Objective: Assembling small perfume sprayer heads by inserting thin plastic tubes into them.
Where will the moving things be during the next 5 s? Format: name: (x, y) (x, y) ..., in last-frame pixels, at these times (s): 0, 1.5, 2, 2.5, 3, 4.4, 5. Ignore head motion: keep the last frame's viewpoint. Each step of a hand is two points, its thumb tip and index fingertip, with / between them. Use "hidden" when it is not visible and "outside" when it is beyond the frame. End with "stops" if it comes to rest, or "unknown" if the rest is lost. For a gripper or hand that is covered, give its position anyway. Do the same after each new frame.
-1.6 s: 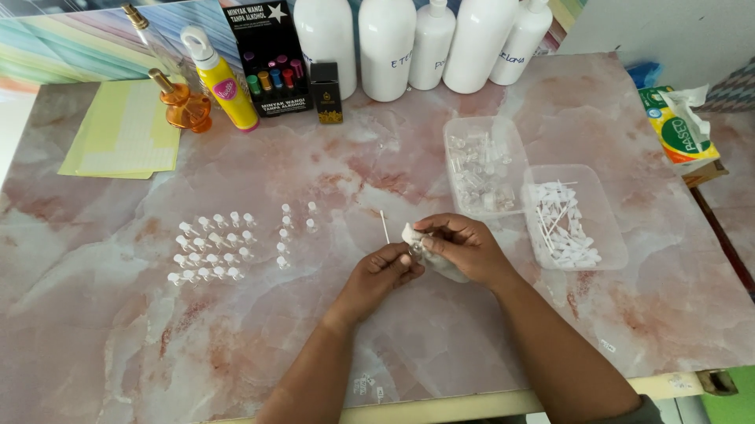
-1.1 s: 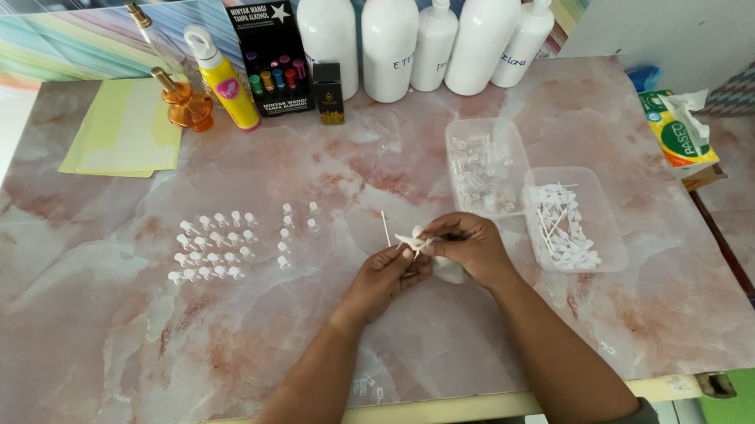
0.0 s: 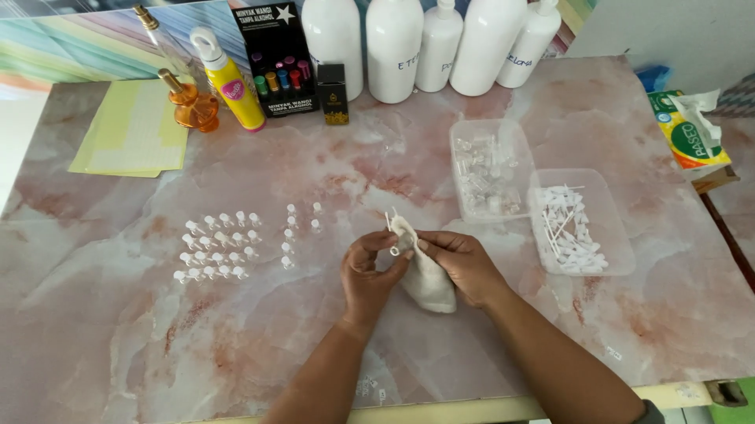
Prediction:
off-white wiping cloth: (426, 276) (436, 197) (424, 209) (432, 216) stops
small clear glass vial: (398, 250) (415, 253) (420, 259) (420, 262) (420, 262) (420, 256) (410, 248)
left hand: (412, 256)/(395, 242) (423, 259)/(415, 245) (418, 273)/(415, 244) (531, 276)/(519, 229) (622, 205)/(590, 211) (427, 270)/(419, 248) (414, 262)/(406, 238)
right hand: (417, 242)/(411, 237) (439, 218)/(436, 212) (445, 246)/(423, 228) (553, 233)/(539, 214) (574, 254)/(564, 244) (423, 247)/(433, 237) (421, 256)/(424, 243)

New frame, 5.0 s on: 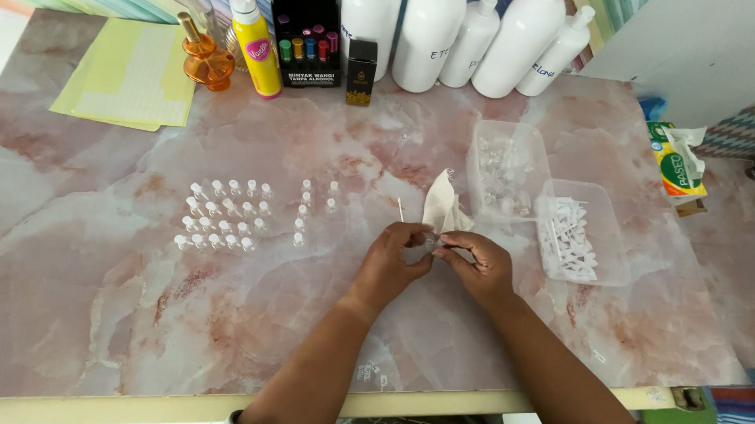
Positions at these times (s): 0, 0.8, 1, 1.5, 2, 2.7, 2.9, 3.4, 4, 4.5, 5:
small clear glass vial: (428, 240) (436, 257) (438, 253) (438, 261) (436, 260) (437, 254) (438, 258) (444, 249) (410, 234) (335, 230) (330, 230)
white cap with thin stem: (438, 239) (451, 254) (452, 250) (453, 260) (452, 259) (454, 252) (454, 255) (450, 246) (414, 229) (335, 226) (330, 225)
left hand: (431, 255)/(427, 231) (437, 268)/(441, 245) (437, 263)/(440, 241) (439, 269)/(444, 249) (438, 269)/(442, 246) (440, 263)/(442, 239) (441, 265)/(444, 242) (444, 262)/(437, 240) (412, 271)/(390, 225) (366, 260)/(321, 234) (374, 259)/(320, 229)
right hand: (439, 250)/(444, 237) (456, 257)/(458, 245) (455, 252)/(457, 244) (454, 262)/(454, 252) (451, 260)/(454, 252) (460, 257)/(457, 241) (458, 257)/(456, 245) (443, 267)/(447, 239) (406, 244)/(413, 224) (330, 236)/(335, 221) (335, 240)/(335, 220)

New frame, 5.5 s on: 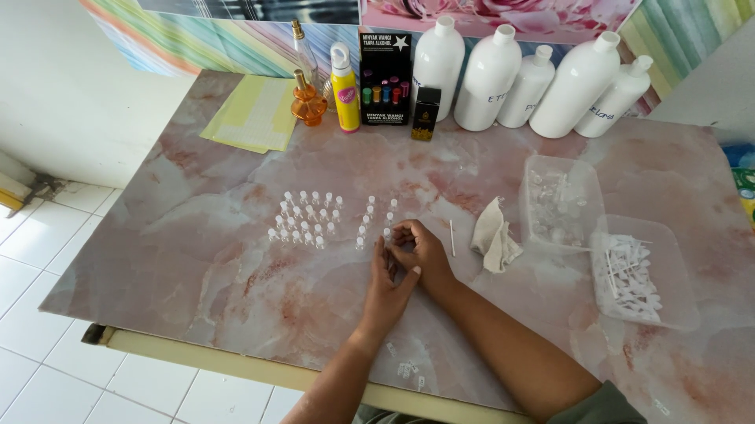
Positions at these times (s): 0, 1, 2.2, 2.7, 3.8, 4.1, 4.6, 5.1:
small clear glass vial: hidden hidden hidden (512, 233) (446, 233) (443, 222) (467, 240) (477, 247)
white cotton swab: (452, 238) (452, 238) (452, 238) (452, 238) (452, 238) (451, 254) (504, 237) (488, 243)
left hand: (424, 271)/(378, 239) (523, 272)/(492, 237) (580, 179)/(551, 185) (512, 232)/(512, 223) (455, 236)/(442, 229) (432, 216)/(442, 217) (464, 239)/(464, 233) (471, 245)/(468, 237)
right hand: (390, 248)/(393, 231) (498, 281)/(496, 239) (550, 222)/(541, 215) (510, 247)/(512, 228) (460, 246)/(455, 243) (458, 250)/(460, 249) (509, 235)/(503, 229) (499, 243)/(496, 237)

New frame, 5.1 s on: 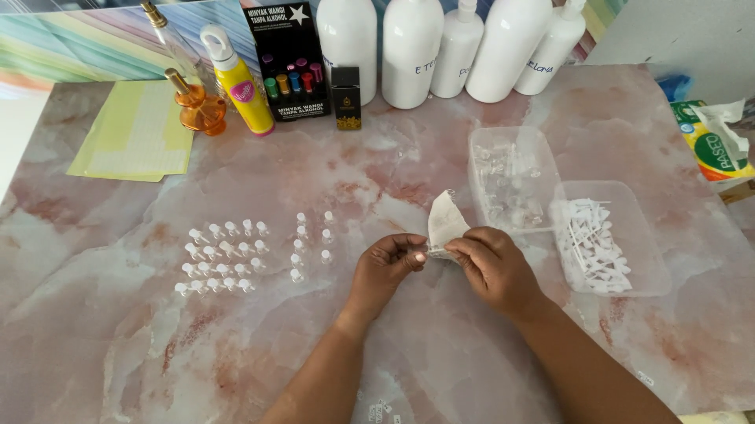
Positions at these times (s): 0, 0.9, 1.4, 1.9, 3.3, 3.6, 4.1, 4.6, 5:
left hand: (425, 253)/(421, 241) (433, 268)/(429, 244) (424, 259)/(430, 249) (426, 257)/(427, 242) (425, 258)/(425, 243) (432, 267)/(428, 246) (427, 257)/(431, 248) stops

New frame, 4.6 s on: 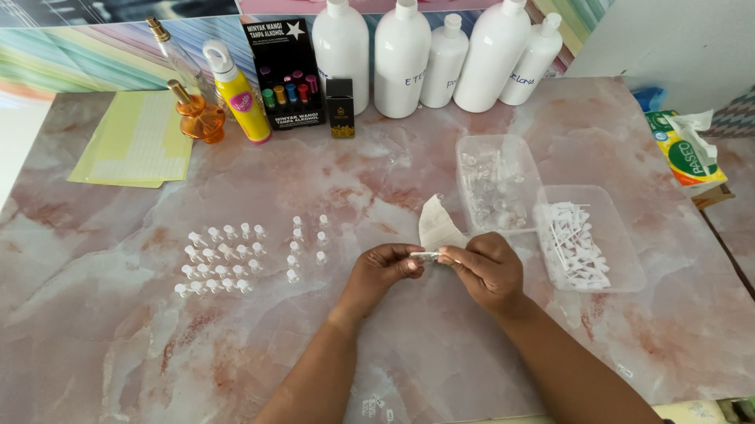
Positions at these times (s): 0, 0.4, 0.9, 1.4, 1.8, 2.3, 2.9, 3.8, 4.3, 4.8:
left hand: (418, 261)/(419, 250) (416, 258)/(414, 243) (421, 262)/(412, 241) (423, 265)/(413, 246) (430, 275)/(419, 254) (426, 271)/(417, 249) (429, 272)/(420, 249) (422, 263)/(413, 245) (414, 252)/(422, 257) (396, 246)/(409, 266)
right hand: (444, 254)/(443, 248) (443, 255)/(441, 252) (444, 253)/(443, 251) (443, 255)/(442, 251) (446, 254)/(445, 248) (446, 253)/(443, 250) (448, 254)/(445, 250) (446, 246)/(442, 250) (454, 253)/(442, 257) (435, 258)/(430, 261)

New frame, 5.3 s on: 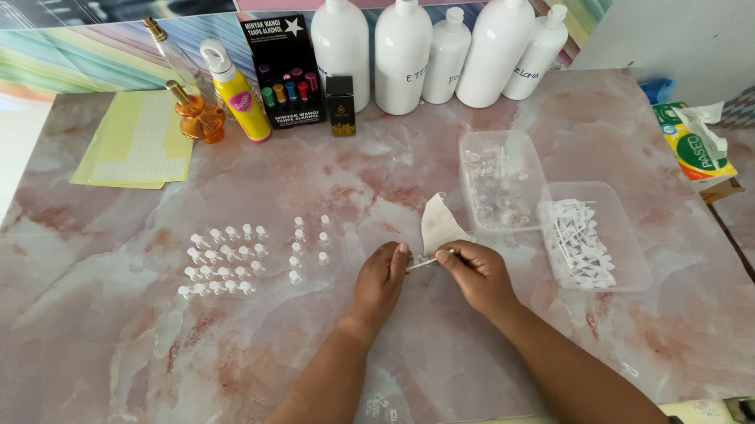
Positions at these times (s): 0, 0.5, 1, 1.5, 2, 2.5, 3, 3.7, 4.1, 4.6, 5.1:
small clear glass vial: (415, 265) (422, 256) (435, 265) (433, 260) (416, 249) (419, 255) (420, 251) (423, 252) (431, 260) (428, 260) (395, 226)
white cotton swab: (431, 260) (440, 250) (446, 265) (443, 261) (430, 245) (439, 256) (439, 247) (443, 248) (447, 257) (442, 260) (439, 232)
left hand: (401, 243)/(411, 264) (428, 264)/(427, 246) (436, 270)/(441, 258) (422, 260)/(429, 257) (421, 256)/(413, 240) (430, 262)/(422, 245) (426, 258)/(421, 240) (424, 259)/(416, 242) (434, 271)/(431, 249) (431, 270)/(425, 248) (399, 237)/(389, 218)
right hand: (440, 251)/(432, 260) (453, 240)/(444, 248) (452, 258)/(448, 265) (455, 258)/(447, 258) (448, 238)/(441, 245) (447, 256)/(441, 248) (455, 233)/(447, 240) (440, 249)/(439, 245) (453, 253)/(450, 251) (442, 259)/(439, 257) (454, 243)/(448, 232)

